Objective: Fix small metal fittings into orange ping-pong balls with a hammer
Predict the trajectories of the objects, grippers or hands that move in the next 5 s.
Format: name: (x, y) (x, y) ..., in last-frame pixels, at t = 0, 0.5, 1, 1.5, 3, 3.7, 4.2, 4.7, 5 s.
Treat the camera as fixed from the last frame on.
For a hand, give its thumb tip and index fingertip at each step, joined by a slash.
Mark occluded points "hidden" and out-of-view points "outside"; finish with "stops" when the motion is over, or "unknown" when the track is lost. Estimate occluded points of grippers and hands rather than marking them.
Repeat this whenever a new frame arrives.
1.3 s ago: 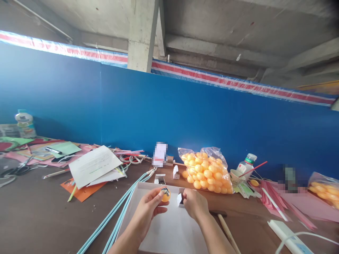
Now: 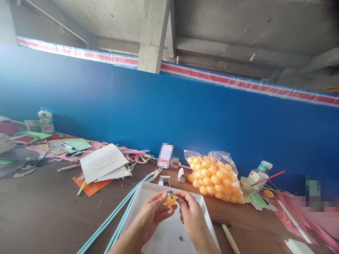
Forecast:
orange ping-pong ball studded with metal tacks: (171, 198) (170, 198) (171, 199) (171, 198) (164, 191) (165, 192) (168, 196) (168, 196) (170, 197)
left hand: (168, 193)/(173, 193) (167, 193)/(173, 194) (168, 194)/(175, 193) (167, 193)/(174, 193) (161, 187)/(164, 186) (162, 187)/(166, 188) (167, 190)/(170, 189) (168, 191)/(170, 190) (170, 194)/(172, 192)
right hand: (178, 195)/(175, 193) (177, 198)/(175, 201) (176, 202)/(174, 205) (177, 201)/(174, 204) (154, 241)/(150, 243) (178, 198)/(176, 203) (181, 197)/(181, 203) (178, 200)/(175, 201) (178, 200)/(176, 200)

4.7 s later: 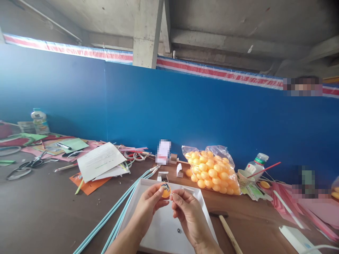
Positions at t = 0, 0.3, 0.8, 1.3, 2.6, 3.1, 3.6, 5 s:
left hand: (164, 186)/(168, 185) (167, 189)/(170, 186) (168, 189)/(170, 185) stops

